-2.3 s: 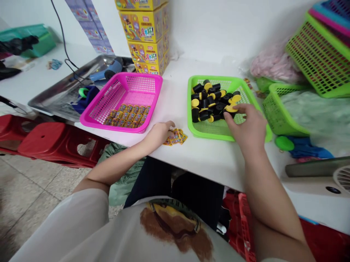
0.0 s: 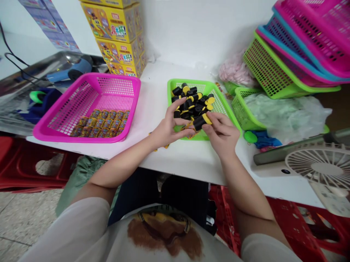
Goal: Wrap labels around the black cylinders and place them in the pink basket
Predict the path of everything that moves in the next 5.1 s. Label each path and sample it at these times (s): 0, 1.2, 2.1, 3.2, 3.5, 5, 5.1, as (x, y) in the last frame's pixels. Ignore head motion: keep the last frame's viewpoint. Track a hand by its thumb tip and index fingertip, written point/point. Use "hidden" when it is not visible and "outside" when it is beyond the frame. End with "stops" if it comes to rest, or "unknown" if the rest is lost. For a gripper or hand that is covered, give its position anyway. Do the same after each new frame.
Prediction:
black cylinder with yellow cap: (201, 122) (192, 121) (181, 138) (186, 142) (188, 143) (167, 114) (173, 117)
left hand: (193, 133)/(184, 98) (191, 130)/(184, 102) (193, 149)/(199, 116) (196, 160)/(202, 127) (200, 160)/(204, 128) (181, 111)/(172, 101) (188, 116)/(177, 104)
right hand: (203, 125)/(202, 114) (190, 130)/(193, 120) (173, 151)/(178, 138) (181, 151)/(182, 149) (184, 149)/(186, 150) (174, 157)/(171, 149) (181, 146)/(176, 140)

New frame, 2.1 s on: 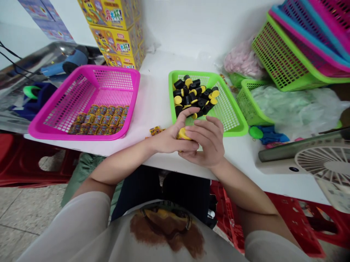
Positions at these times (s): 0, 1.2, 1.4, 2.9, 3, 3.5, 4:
black cylinder with yellow cap: (184, 135) (189, 139) (190, 140) (169, 109) (175, 112) (182, 128) (186, 138)
left hand: (197, 147)/(204, 111) (199, 158)/(206, 123) (204, 158)/(208, 124) (184, 106)/(174, 95) (192, 111)/(180, 97) (197, 138)/(192, 108) (203, 152)/(201, 119)
right hand: (176, 149)/(181, 135) (183, 148)/(185, 146) (187, 147)/(189, 148) (176, 154)/(173, 145) (183, 143)/(178, 137) (182, 138)/(182, 132) (185, 148)/(185, 144)

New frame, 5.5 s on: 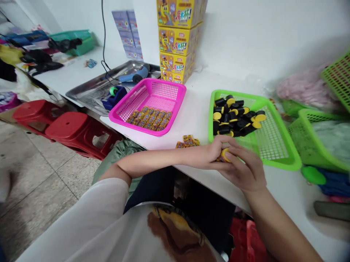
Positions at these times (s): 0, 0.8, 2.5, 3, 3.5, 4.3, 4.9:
black cylinder with yellow cap: (224, 155) (144, 96) hidden hidden hidden hidden hidden
black cylinder with yellow cap: hidden hidden (221, 127) (221, 127) (224, 129) (264, 123) (259, 123)
left hand: (229, 163)/(237, 146) (157, 104)/(146, 101) unknown
right hand: (217, 162)/(221, 156) (234, 142)/(232, 136) unknown

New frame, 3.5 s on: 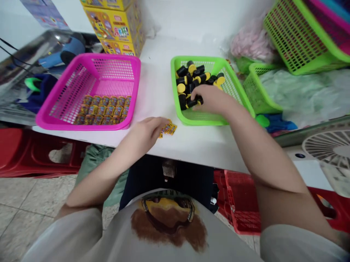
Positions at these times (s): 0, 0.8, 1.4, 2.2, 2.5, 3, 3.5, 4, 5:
black cylinder with yellow cap: (194, 101) (224, 86) (220, 88) (216, 101) (209, 106) (198, 109) (200, 113) (199, 114) (192, 126)
yellow printed label sleeve: hidden hidden (163, 127) (201, 103) (197, 106) (191, 108) (194, 112) (196, 113) (189, 125)
left hand: (159, 125)/(165, 119) (156, 125)/(156, 122) (162, 121)/(166, 119) (190, 101)/(201, 101) (187, 105)/(197, 103) (195, 115)/(192, 92) (201, 126)/(194, 95) (207, 122)/(189, 94) (207, 137)/(201, 102)
right hand: (195, 107)/(192, 101) (218, 93)/(219, 78) (217, 96)/(219, 82) (230, 96)/(230, 103) (211, 106)/(220, 104) (202, 112)/(209, 112) (203, 118)/(206, 105) (191, 125)/(200, 103) (186, 135)/(188, 127)

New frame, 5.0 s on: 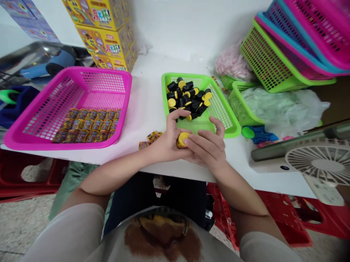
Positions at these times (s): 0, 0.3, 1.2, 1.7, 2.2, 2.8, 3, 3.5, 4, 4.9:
black cylinder with yellow cap: (183, 140) (182, 128) (136, 112) (119, 107) stops
yellow printed label sleeve: (179, 143) (177, 133) (131, 113) (119, 107) stops
black cylinder with yellow cap: hidden hidden (190, 117) (191, 118) (203, 108) (214, 106) (211, 106) (206, 115) (200, 121) (192, 124)
yellow printed label sleeve: hidden hidden hidden hidden (154, 135) (174, 138) (195, 124) (187, 130) (185, 126) (185, 127)
left hand: (199, 154)/(191, 119) (192, 138)/(184, 129) unknown
right hand: (177, 150)/(179, 144) (185, 139)/(190, 127) (191, 119)/(193, 117) (197, 123)/(188, 118) (202, 116)/(201, 104) (204, 116)/(211, 98) (202, 115)/(207, 100) (210, 117)/(210, 107) (206, 117)/(201, 111) (190, 131)/(201, 118)

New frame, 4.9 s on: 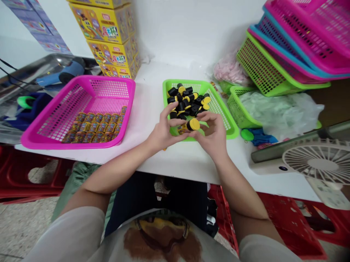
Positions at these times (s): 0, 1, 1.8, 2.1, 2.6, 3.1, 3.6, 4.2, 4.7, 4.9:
black cylinder with yellow cap: (191, 126) (176, 142) (153, 117) (111, 96) (114, 104) (117, 111) stops
yellow printed label sleeve: (184, 129) hidden (149, 118) (108, 95) (113, 104) (117, 111) stops
black cylinder with yellow cap: (174, 119) (174, 119) (174, 119) (174, 119) (173, 120) (196, 117) (204, 114) (222, 112) (205, 117) (206, 117)
yellow printed label sleeve: hidden hidden hidden hidden hidden hidden (156, 140) (194, 120) (188, 125) (190, 126)
left hand: (190, 136)/(175, 101) (186, 155)/(195, 127) (158, 123)/(153, 115) (123, 100)/(114, 97) (126, 113)/(119, 110) (161, 142)/(160, 138) (157, 142)/(157, 139) (185, 119)/(194, 112) (186, 122)/(188, 106) (192, 130)/(192, 108)
right hand: (189, 133)/(200, 120) (170, 157)/(173, 143) (195, 125)/(201, 114) (203, 119)/(200, 115) (174, 116)/(176, 117) (191, 122)/(198, 114) (199, 118)/(206, 111) (223, 113)/(209, 107) (206, 120)/(197, 119) (205, 121)/(196, 117)

